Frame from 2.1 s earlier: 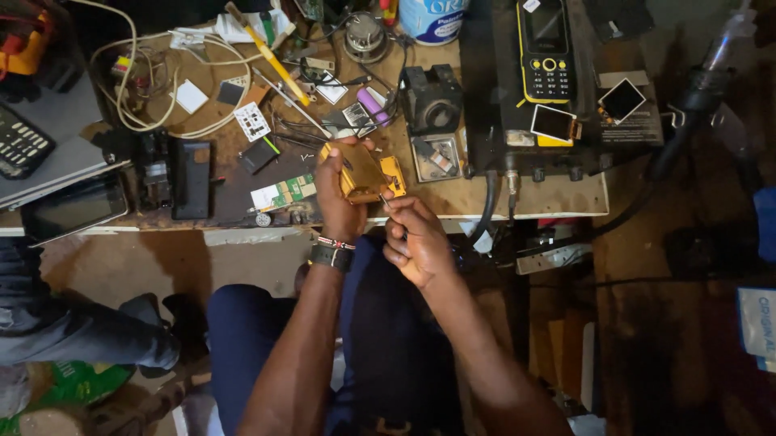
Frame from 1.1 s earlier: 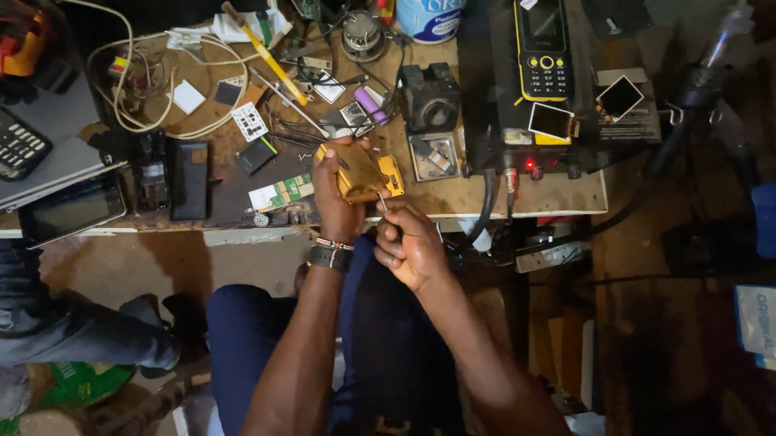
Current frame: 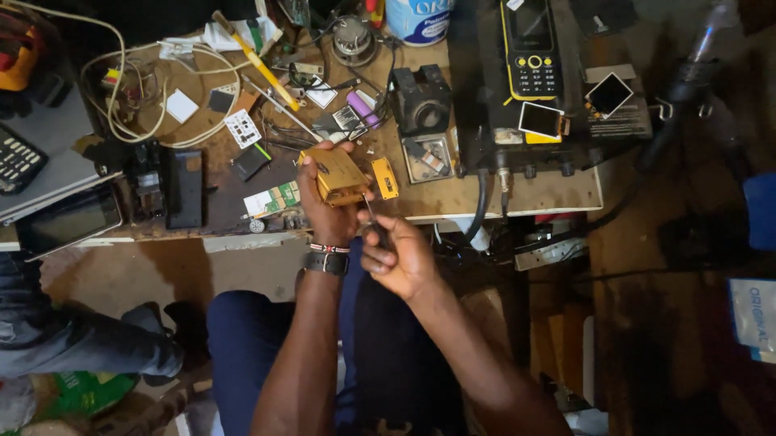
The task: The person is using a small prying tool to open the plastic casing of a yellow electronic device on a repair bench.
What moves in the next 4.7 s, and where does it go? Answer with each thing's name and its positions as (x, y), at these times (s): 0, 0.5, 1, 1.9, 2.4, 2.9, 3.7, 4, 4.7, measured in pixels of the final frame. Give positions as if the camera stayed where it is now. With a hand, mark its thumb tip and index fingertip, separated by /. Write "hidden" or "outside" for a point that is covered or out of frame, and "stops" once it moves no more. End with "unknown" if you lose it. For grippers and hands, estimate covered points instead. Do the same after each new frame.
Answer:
yellow box-shaped electronic device: (336, 174) (347, 175) (344, 178) (353, 176) (340, 176) (353, 177) (348, 174) (350, 177) (336, 176)
left hand: (309, 160)/(328, 149) (327, 158)/(341, 146) (321, 161)/(340, 148) (327, 156)/(342, 146) (311, 159)/(331, 147) (328, 158)/(342, 145) (327, 154)/(345, 145) (328, 155)/(343, 147) (309, 159)/(331, 148)
right hand: (378, 217)/(360, 214) (379, 217)/(372, 213) (379, 210)/(376, 210) (379, 221)/(374, 212) (385, 212)/(368, 212) (371, 225)/(371, 209) (381, 217)/(374, 210) (378, 223)/(372, 224) (383, 217)/(375, 205)

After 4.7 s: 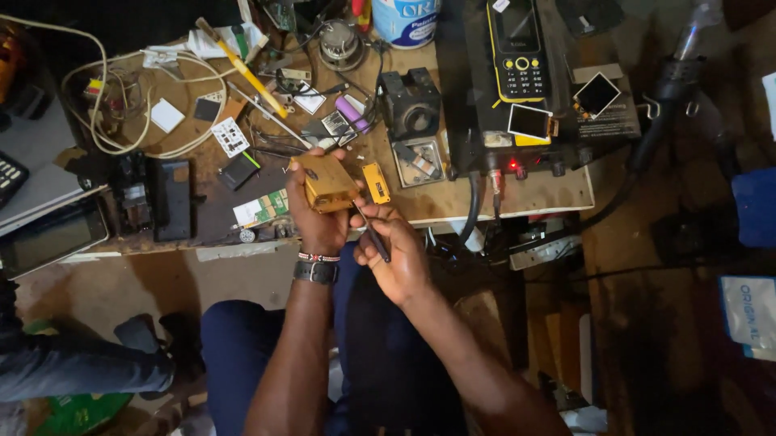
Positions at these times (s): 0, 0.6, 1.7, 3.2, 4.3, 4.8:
left hand: (297, 165)/(319, 153) (309, 164)/(329, 152) (291, 165)/(317, 154) (312, 163)/(331, 152) (311, 165)/(329, 153) (288, 166)/(314, 154)
right hand: (374, 222)/(365, 210) (367, 214)/(370, 213) (381, 211)/(355, 211) (368, 214)/(371, 214) (365, 230)/(363, 230) (375, 212)/(351, 218)

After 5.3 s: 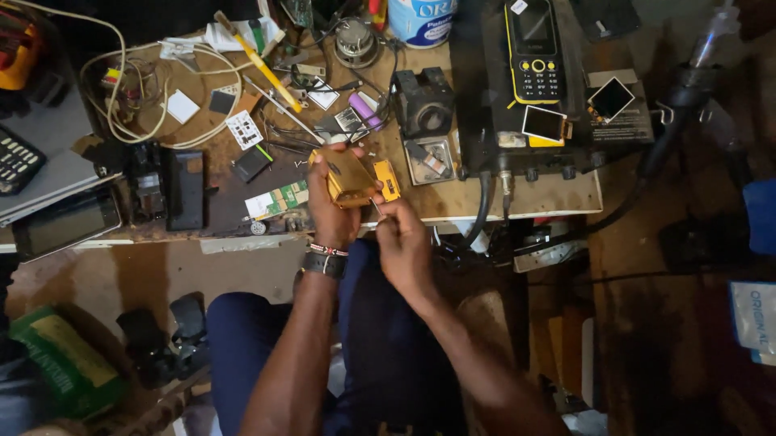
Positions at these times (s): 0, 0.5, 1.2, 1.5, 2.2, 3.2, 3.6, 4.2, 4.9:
left hand: (322, 158)/(341, 148) (312, 159)/(333, 150) (320, 159)/(340, 149) (315, 161)/(337, 149) (321, 162)/(341, 150) (313, 161)/(335, 150) (324, 160)/(340, 150) (302, 163)/(326, 151) (318, 160)/(337, 149)

